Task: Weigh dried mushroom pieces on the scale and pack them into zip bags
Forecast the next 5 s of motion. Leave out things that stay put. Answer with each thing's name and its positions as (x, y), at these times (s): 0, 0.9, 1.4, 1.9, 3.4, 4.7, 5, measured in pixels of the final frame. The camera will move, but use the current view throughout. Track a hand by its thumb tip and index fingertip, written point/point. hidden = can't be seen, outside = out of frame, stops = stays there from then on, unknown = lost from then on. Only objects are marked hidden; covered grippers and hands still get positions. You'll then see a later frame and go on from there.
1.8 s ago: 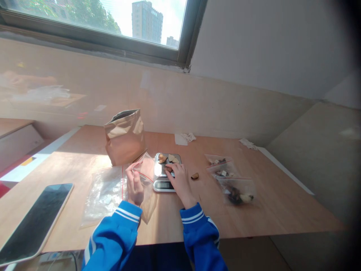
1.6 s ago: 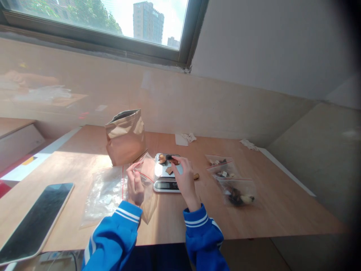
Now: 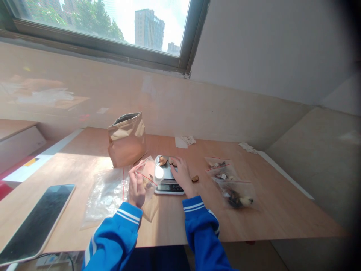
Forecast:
clear zip bag with red seal: (147, 187) (146, 186) (146, 186) (146, 188) (168, 191) (171, 195) (171, 194)
left hand: (139, 174)/(139, 166) (138, 174)/(139, 166) (138, 174)/(138, 166) (133, 178)/(133, 169) unknown
right hand: (173, 165)/(170, 158) (166, 166)/(162, 158) (165, 162)/(164, 154) (153, 191)/(162, 175) (186, 178)/(181, 172) (194, 185)/(190, 184) (195, 186)/(191, 184)

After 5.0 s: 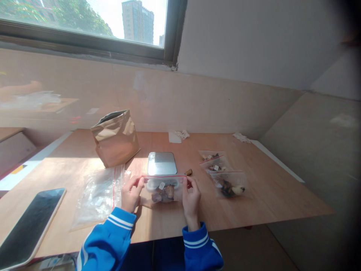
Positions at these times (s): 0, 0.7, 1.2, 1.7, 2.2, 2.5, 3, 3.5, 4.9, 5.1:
left hand: (144, 179)/(146, 181) (146, 179)/(147, 179) (146, 180)/(148, 180) (150, 181)/(150, 180) (150, 181)/(151, 180) (148, 181)/(148, 181) (148, 181)/(149, 181) (152, 184)/(153, 184) (157, 187)/(156, 186) (157, 187)/(155, 188)
right hand: (185, 180)/(183, 179) (182, 180)/(182, 179) (184, 181)/(182, 181) (177, 181)/(175, 182) (177, 182)/(175, 181) (177, 182)/(175, 183) (177, 183)/(175, 183) (171, 186)/(169, 184) stops

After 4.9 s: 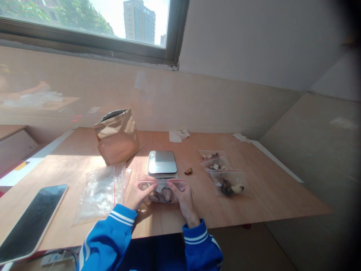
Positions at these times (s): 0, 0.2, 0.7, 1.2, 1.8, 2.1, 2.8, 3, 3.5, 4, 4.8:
clear zip bag with red seal: (162, 192) (162, 192) (162, 192) (161, 191) (161, 190) (160, 190) (160, 192) (160, 192) (157, 187) (167, 195) (231, 201)
left hand: (158, 184)/(157, 183) (158, 184)/(155, 185) (157, 183)/(156, 183) (159, 184)/(157, 184) (160, 184)/(158, 184) (159, 184)/(158, 184) (158, 185)/(156, 189) (156, 183)/(155, 187) (135, 176)/(151, 183) unknown
right hand: (169, 184)/(169, 180) (168, 183)/(167, 182) (167, 183)/(168, 184) (164, 187)/(162, 185) (165, 184)/(165, 184) (163, 186)/(163, 183) (163, 186)/(163, 191) (164, 186)/(162, 189) (190, 182)/(176, 185) (195, 182)/(186, 185) (242, 191)/(250, 187)

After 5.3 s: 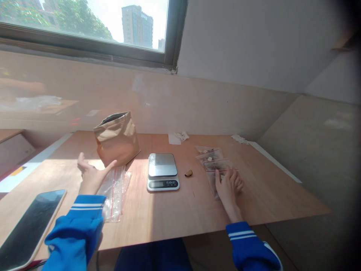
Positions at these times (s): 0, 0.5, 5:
brown kraft paper pouch: (117, 140) (128, 149) (134, 171)
small curved brown mushroom piece: (188, 174) (180, 163) hidden
left hand: (116, 164)/(81, 154) (118, 164)/(114, 158) (118, 171)/(119, 164)
right hand: (219, 172)/(226, 167) (181, 167)/(181, 161) unknown

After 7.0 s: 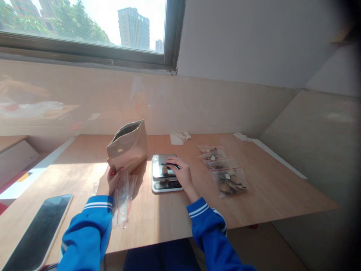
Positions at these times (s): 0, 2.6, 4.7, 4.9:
brown kraft paper pouch: (128, 148) (129, 149) (139, 171) (140, 170)

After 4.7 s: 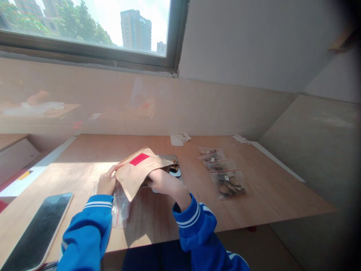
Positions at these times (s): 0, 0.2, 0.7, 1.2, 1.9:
brown kraft paper pouch: (139, 171) (140, 170) (141, 164) (138, 159) (139, 159)
dark mushroom piece: hidden (152, 178) (183, 170) (177, 173) (175, 172)

